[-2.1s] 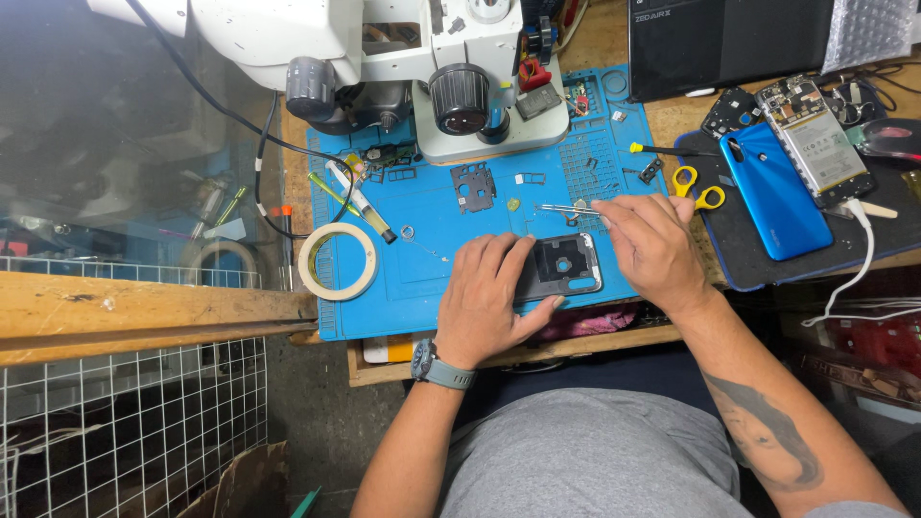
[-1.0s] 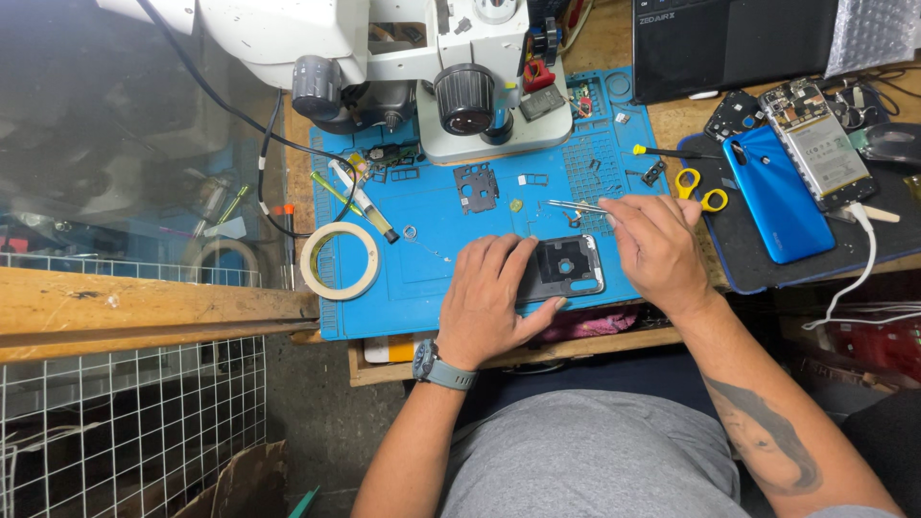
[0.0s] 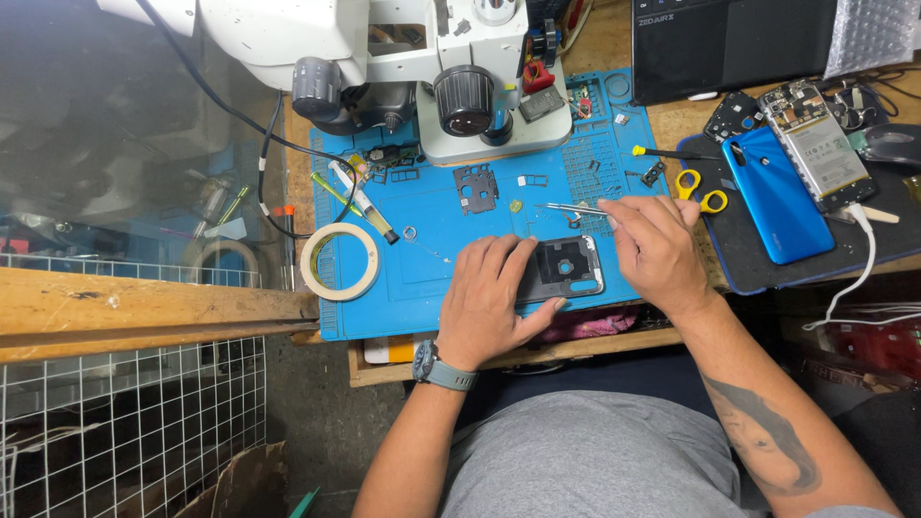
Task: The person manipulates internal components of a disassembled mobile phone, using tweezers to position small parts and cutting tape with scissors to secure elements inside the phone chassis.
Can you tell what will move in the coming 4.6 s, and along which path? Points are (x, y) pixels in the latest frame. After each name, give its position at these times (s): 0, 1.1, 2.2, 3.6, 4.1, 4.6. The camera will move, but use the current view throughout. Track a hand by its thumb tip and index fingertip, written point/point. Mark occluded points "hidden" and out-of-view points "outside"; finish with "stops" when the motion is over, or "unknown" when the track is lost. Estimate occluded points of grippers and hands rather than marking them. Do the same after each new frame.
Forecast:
metal tweezers: (599, 211) (604, 242) (601, 243) stops
right hand: (617, 226)/(602, 207) (625, 250)/(615, 238) (618, 252)/(611, 240) stops

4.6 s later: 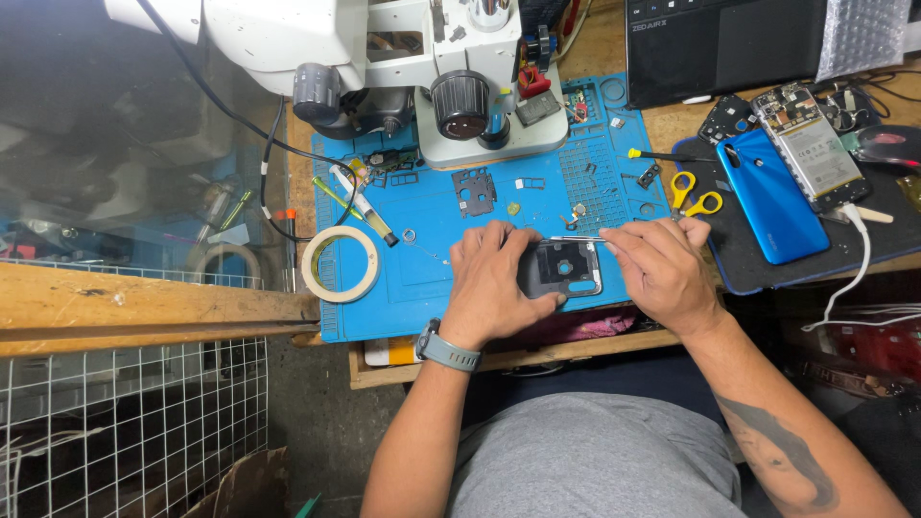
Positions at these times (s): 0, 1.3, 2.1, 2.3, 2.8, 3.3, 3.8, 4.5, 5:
left hand: (555, 303)/(536, 240) (558, 300)/(527, 241) (558, 297)/(524, 254) (558, 298)/(524, 257) (559, 298)/(535, 258) (559, 298)/(544, 251) stops

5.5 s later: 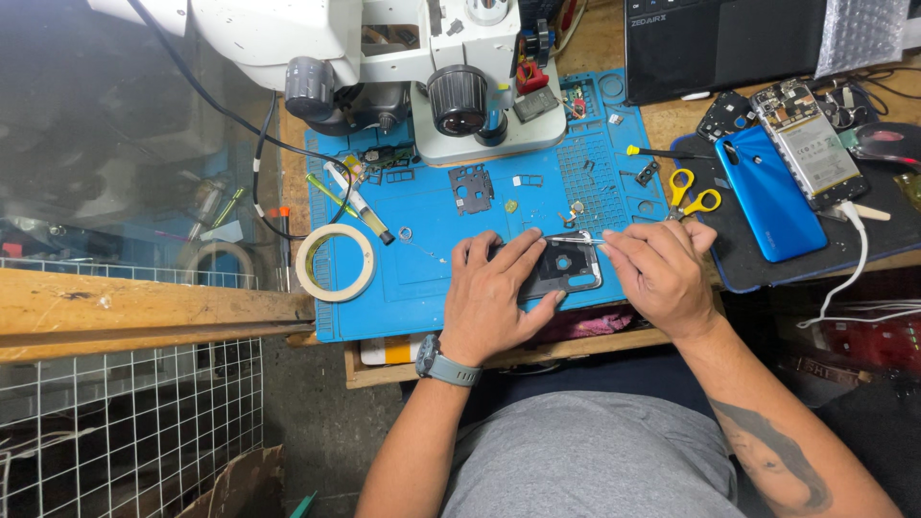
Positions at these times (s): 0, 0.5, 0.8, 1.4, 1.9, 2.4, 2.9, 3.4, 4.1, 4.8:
metal tweezers: (596, 240) (597, 240) (598, 239) (613, 236) (621, 227) (666, 199) (675, 203) (687, 212) stops
roll of cream tape: (334, 262) (334, 262) (334, 262) (334, 262) (334, 262) (334, 262) (347, 261) (477, 332) (541, 351) (552, 354)
left hand: (558, 295)/(539, 242) (558, 294)/(539, 243) (558, 294)/(539, 242) (558, 295)/(539, 244) (558, 294)/(539, 243) (400, 280)/(346, 233) (382, 277)/(334, 219) (509, 347)/(436, 262) (562, 378)/(511, 293) (560, 361)/(543, 327)
right hand: (607, 250)/(609, 236) (606, 247)/(610, 235) (607, 247)/(611, 235) (615, 242)/(621, 234) (625, 235)/(630, 225) (676, 209)/(673, 201) (678, 238)/(691, 218) (636, 286)/(650, 256) (577, 385)/(578, 329) (560, 383)/(569, 323)

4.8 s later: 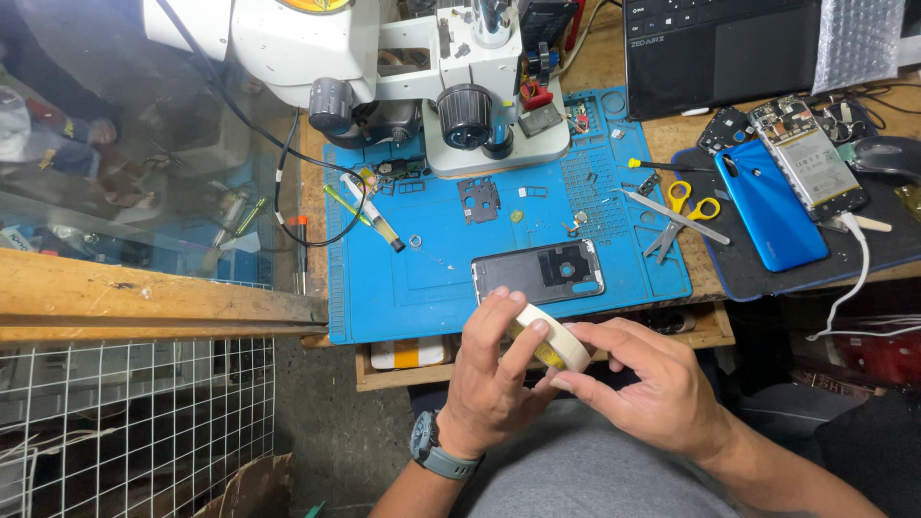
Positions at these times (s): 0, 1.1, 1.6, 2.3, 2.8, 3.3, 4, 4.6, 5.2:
roll of cream tape: (548, 340) (546, 364) (547, 365) (552, 366) (552, 367) (553, 370) (552, 389) (562, 396) (569, 420)
left hand: (562, 362)/(543, 324) (546, 404)/(560, 335) (546, 408)/(561, 339) (549, 409)/(562, 336) (555, 411)/(557, 324) (560, 421)/(558, 322) (572, 437)/(551, 326) (587, 453)/(569, 325) (587, 451)/(553, 365)
right hand: (561, 382)/(570, 323) (585, 391)/(585, 365) (584, 396)/(586, 370) (584, 394)/(589, 363) (597, 385)/(581, 357) (596, 383)/(591, 361) (586, 370)/(596, 364) (596, 364)/(594, 352) (674, 233)/(665, 218)

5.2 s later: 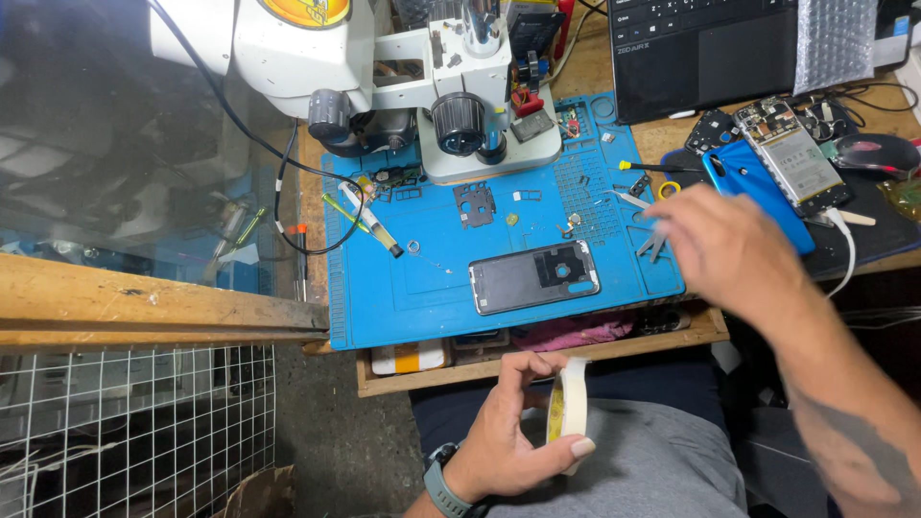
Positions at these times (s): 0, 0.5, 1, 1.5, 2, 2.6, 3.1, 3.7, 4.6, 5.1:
metal tweezers: (648, 207) (648, 207) (648, 207) (648, 207) (648, 207) (648, 207) (648, 207) (648, 207) (659, 250) (616, 292)
roll of cream tape: (567, 413) (559, 414) (552, 407) (557, 407) (559, 412) (560, 418) (523, 411) (446, 348) (356, 274) (356, 274)
yellow-handled scissors: (661, 226) (670, 218) (689, 206) (703, 239) (632, 372) (620, 368) (722, 200) (708, 200) (716, 204) (716, 204)
small cut piece of tape: hidden hidden hidden hidden hidden hidden (523, 327) (361, 182) (531, 282) (536, 285)
left hand: (586, 446)/(551, 363) (569, 438)/(564, 366) (568, 433)/(559, 355) (575, 439)/(562, 350) (576, 445)/(565, 354) (582, 449)/(563, 345) (556, 434)/(535, 347) (405, 255)/(396, 198) (556, 355)/(546, 312) unknown
right hand: (666, 232)/(656, 218) (696, 208)/(671, 190) (737, 190)/(715, 179) (712, 267)/(702, 208) (670, 410)/(634, 370) (658, 397)/(623, 361) (739, 217)/(747, 205) (701, 218)/(706, 204) (661, 258)/(665, 247) (614, 302)/(618, 288)

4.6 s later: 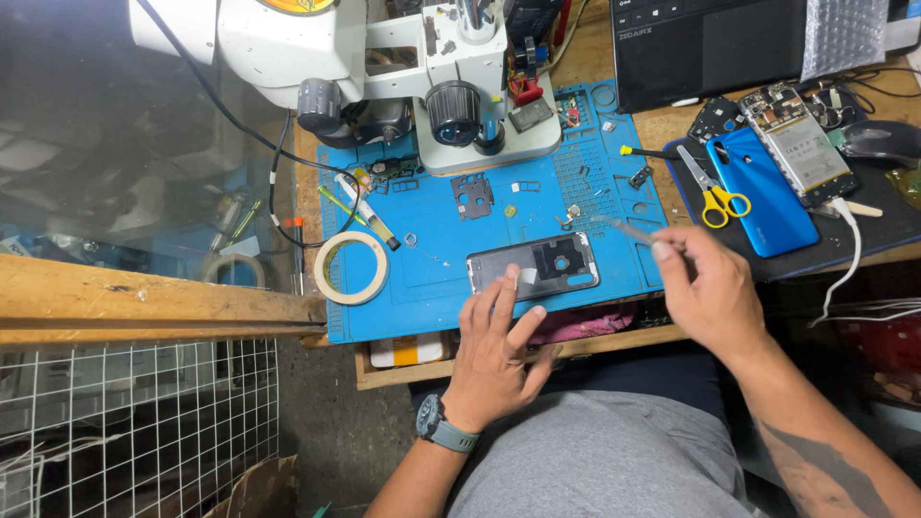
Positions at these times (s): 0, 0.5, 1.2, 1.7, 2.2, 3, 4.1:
metal tweezers: (651, 242) (607, 288) (601, 288) (606, 287) (616, 289) (646, 251) (678, 251)
small cut piece of tape: (527, 275) (532, 278) (540, 283) (537, 281) (544, 275) (582, 222) (608, 201)
right hand: (659, 250)/(663, 238) (612, 295)/(615, 280) (606, 296)/(610, 283) (613, 292)/(615, 279) (624, 296)/(613, 284) (664, 271)/(661, 254) (688, 284)/(673, 272)

